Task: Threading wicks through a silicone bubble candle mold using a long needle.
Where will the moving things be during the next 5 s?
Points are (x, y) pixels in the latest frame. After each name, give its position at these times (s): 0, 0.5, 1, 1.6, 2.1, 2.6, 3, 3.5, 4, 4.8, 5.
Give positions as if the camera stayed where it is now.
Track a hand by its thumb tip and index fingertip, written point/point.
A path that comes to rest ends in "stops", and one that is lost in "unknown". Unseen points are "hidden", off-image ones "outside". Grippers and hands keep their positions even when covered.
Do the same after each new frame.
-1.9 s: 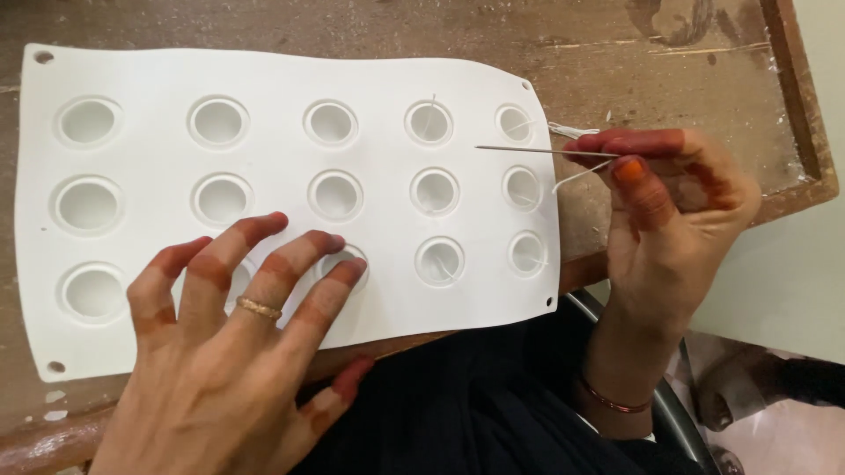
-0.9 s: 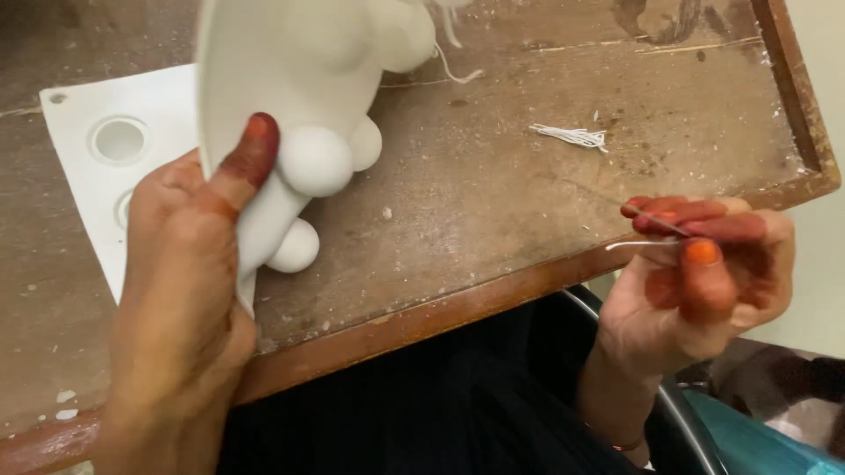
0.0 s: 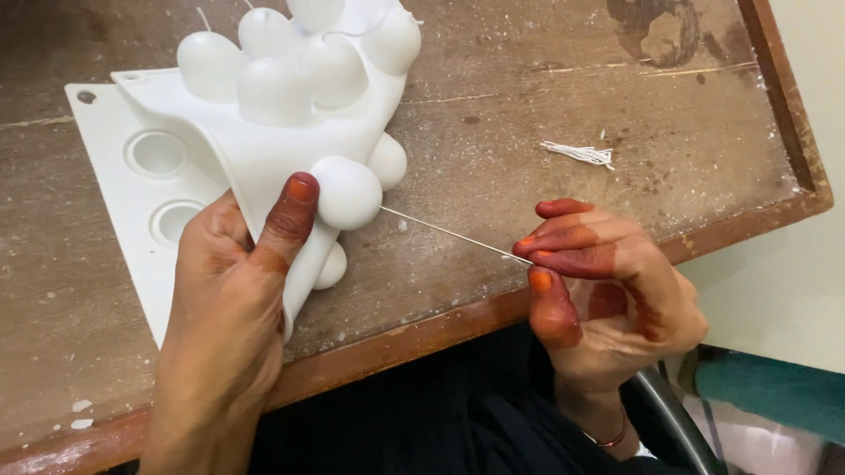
white silicone candle mold: (264, 152) (266, 154) (270, 156) (270, 157) (268, 157) (268, 158) (266, 160) (275, 168) (280, 169) (280, 138) (287, 151)
long metal needle: (459, 236) (459, 238) (459, 233) (462, 235) (452, 229) (452, 227) (444, 223) (449, 231) (448, 241) stops
left hand: (302, 179)/(334, 185) (308, 182)/(336, 185) (314, 187)/(341, 196) (333, 200)/(351, 204) (340, 205)/(354, 214) (349, 206)/(361, 207) (338, 206)/(345, 200) (294, 245)/(323, 220) (324, 246)/(328, 209) (369, 246)/(379, 200) (373, 249)/(380, 199)
right hand: (539, 252)/(556, 253) (538, 249)/(551, 254) (540, 247)/(547, 245) (534, 248)/(551, 255) (519, 241)/(535, 251) (498, 237)/(516, 244) (489, 238)/(503, 236) (499, 250)/(510, 242) (490, 257)/(502, 250) (478, 255)/(482, 246) (471, 254)/(471, 242)

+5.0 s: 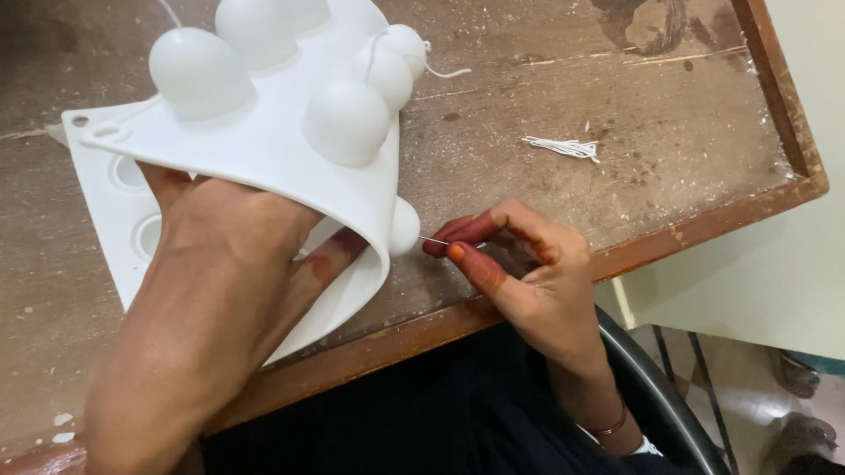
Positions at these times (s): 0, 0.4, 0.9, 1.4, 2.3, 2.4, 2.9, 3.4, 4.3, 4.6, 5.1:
white silicone candle mold: (264, 152) (264, 159) (280, 173) (308, 172) (370, 160) (352, 166) (323, 180) (315, 187) (317, 198) (313, 200) (311, 193)
long metal needle: (430, 239) (427, 239) hidden hidden hidden hidden hidden hidden (408, 200) (418, 194) (484, 161)
left hand: (357, 249)/(363, 198) (358, 240)/(359, 196) (364, 246)/(373, 233) (391, 241)/(386, 231) (400, 192)/(405, 184) (370, 207)/(379, 194) (367, 231)/(375, 209) (379, 239)/(362, 191) (387, 278)/(364, 193) (390, 282)/(370, 197) (333, 241)/(340, 207)
right hand: (458, 251)/(458, 239) (441, 245)/(436, 230) (437, 255)/(429, 217) (412, 315)/(413, 204) (522, 190)/(577, 133) (491, 217)/(560, 137) (429, 242)/(432, 206) (393, 242)/(384, 209) (406, 211)/(397, 192) (417, 204)/(414, 185) (487, 163)/(482, 162)

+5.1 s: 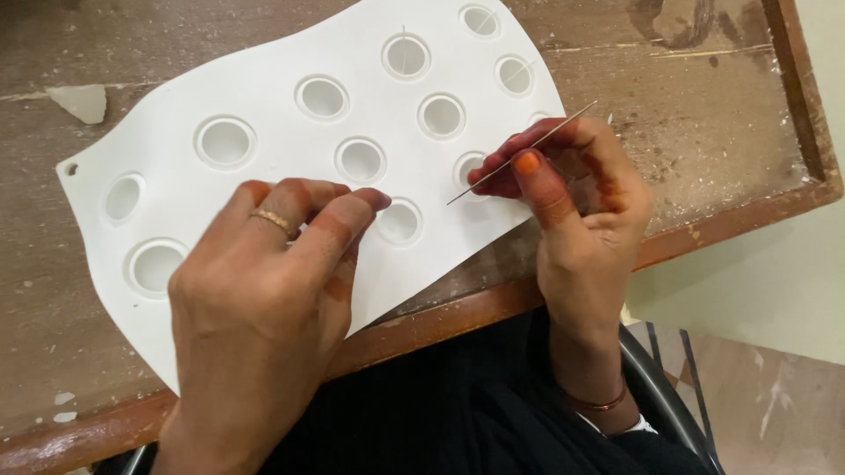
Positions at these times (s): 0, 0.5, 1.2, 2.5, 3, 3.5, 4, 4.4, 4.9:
white silicone candle mold: (337, 178) (337, 178) (337, 178) (337, 178) (337, 178) (337, 178) (337, 178) (334, 173) (326, 162)
long metal needle: (522, 152) (526, 159) (520, 163) (515, 166) (514, 167) (514, 165) (513, 163) (597, 153) (622, 155)
left hand: (354, 229)/(365, 192) (343, 216)/(344, 245) (370, 205)/(359, 234) (387, 207)/(388, 220) (392, 214)/(380, 199) (379, 216)/(367, 197) (353, 196)/(336, 177) (379, 313)/(354, 272) (291, 308)/(313, 275)
right hand: (527, 155)/(518, 152) (530, 163)/(523, 159) (527, 167)/(521, 164) (518, 171)/(513, 169) (518, 171)/(513, 169) (521, 171)/(513, 166) (519, 170)/(514, 164) (595, 159)/(590, 155) (619, 169)/(611, 166)

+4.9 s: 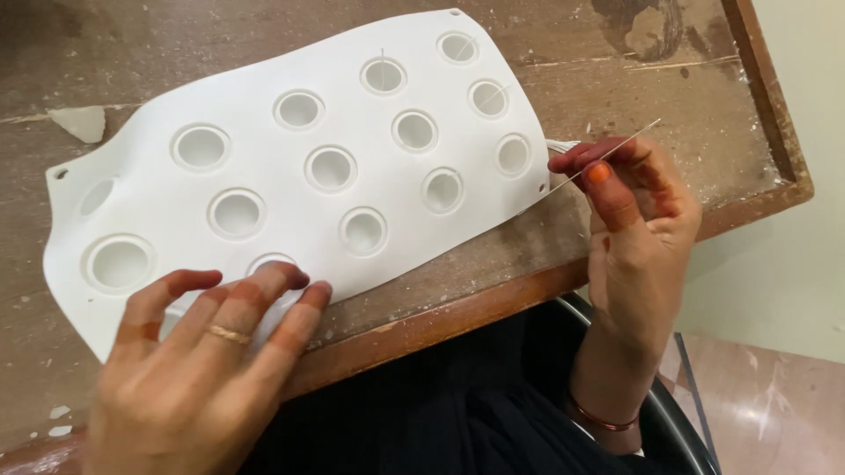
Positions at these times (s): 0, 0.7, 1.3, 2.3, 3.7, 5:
white silicone candle mold: (314, 178) (308, 177) (286, 172) stops
long metal needle: (597, 161) (547, 175) (626, 162) (315, 299) (420, 214) (474, 213)
bundle of white wicks: (562, 146) (562, 146) (562, 146) (577, 149) (487, 226) (562, 164)
left hand: (285, 320)/(305, 287) (126, 277)/(16, 204) (371, 254)/(370, 229) (307, 290)/(320, 270) (469, 233)/(441, 194) (497, 223)/(486, 198)
right hand: (594, 174)/(588, 172) (547, 175)/(546, 162) (659, 158)/(641, 160) (563, 151)/(573, 112) (504, 232)/(505, 207) (577, 170)/(584, 160)

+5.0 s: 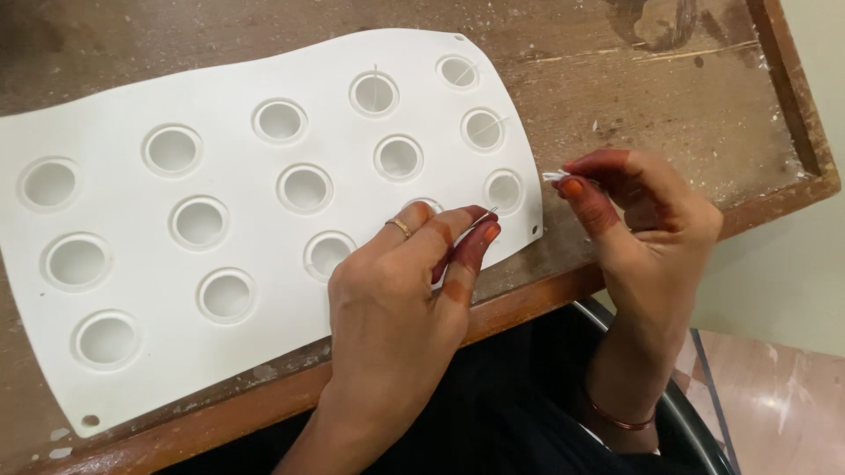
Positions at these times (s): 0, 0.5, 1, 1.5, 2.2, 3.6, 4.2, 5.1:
long metal needle: (469, 230) (438, 226) (374, 213) (309, 210) (363, 221) (374, 231) (305, 223) (357, 233)
bundle of white wicks: (557, 177) (500, 232) (486, 230) (550, 192) (515, 206) (458, 253) (482, 229) (462, 221)
single white wick: hidden hidden (456, 218) (447, 213) (452, 223) (447, 240) (430, 219) (450, 234)
left hand: (492, 239)/(480, 214) (487, 245)/(460, 198) (440, 222)/(421, 202) (392, 205)/(379, 190) (430, 224)/(416, 200) (439, 241)/(421, 216) (388, 218)/(376, 205) (434, 234)/(421, 214)
right hand: (573, 182)/(580, 171) (503, 236)/(510, 205) (492, 241)/(501, 216) (554, 197)/(566, 184) (564, 179)/(532, 149) (459, 256)/(463, 194) (484, 229)/(487, 180) (469, 227)/(484, 181)

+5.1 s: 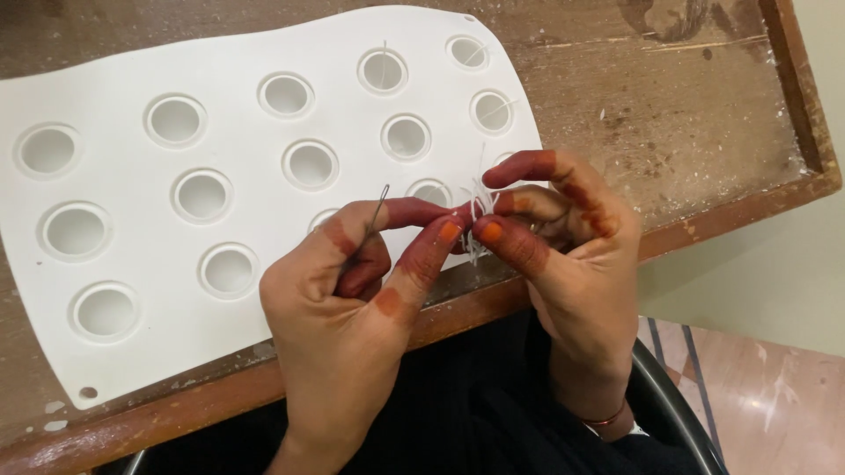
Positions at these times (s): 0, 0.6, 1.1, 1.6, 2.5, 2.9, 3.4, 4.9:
long metal needle: (370, 227) (370, 212) (328, 204) (288, 200) (309, 211) (318, 215) (320, 216) (379, 242)
bundle of white wicks: (478, 218) (467, 251) (491, 246) (601, 164) hidden hidden (552, 147) (552, 147)
single white wick: (467, 231) (451, 218) (446, 232) (397, 217) (406, 225) (412, 226) (421, 230) hidden
single white wick: hidden hidden hidden (490, 202) (487, 188) (480, 193) (591, 128) (596, 123)
left hand: (451, 231)/(437, 209) (437, 215)/(433, 190) (415, 205)/(404, 193) (381, 192)/(365, 183) (394, 204)/(382, 196) (402, 205)/(390, 196) (404, 204)/(391, 196) (448, 245)/(440, 211)
right hand: (485, 225)/(503, 177) (470, 253)/(487, 184) (492, 255)/(499, 195) (602, 161)/(599, 136) (508, 206)/(523, 189) (497, 217)/(510, 198) (601, 144)/(614, 142) (465, 244)/(469, 199)

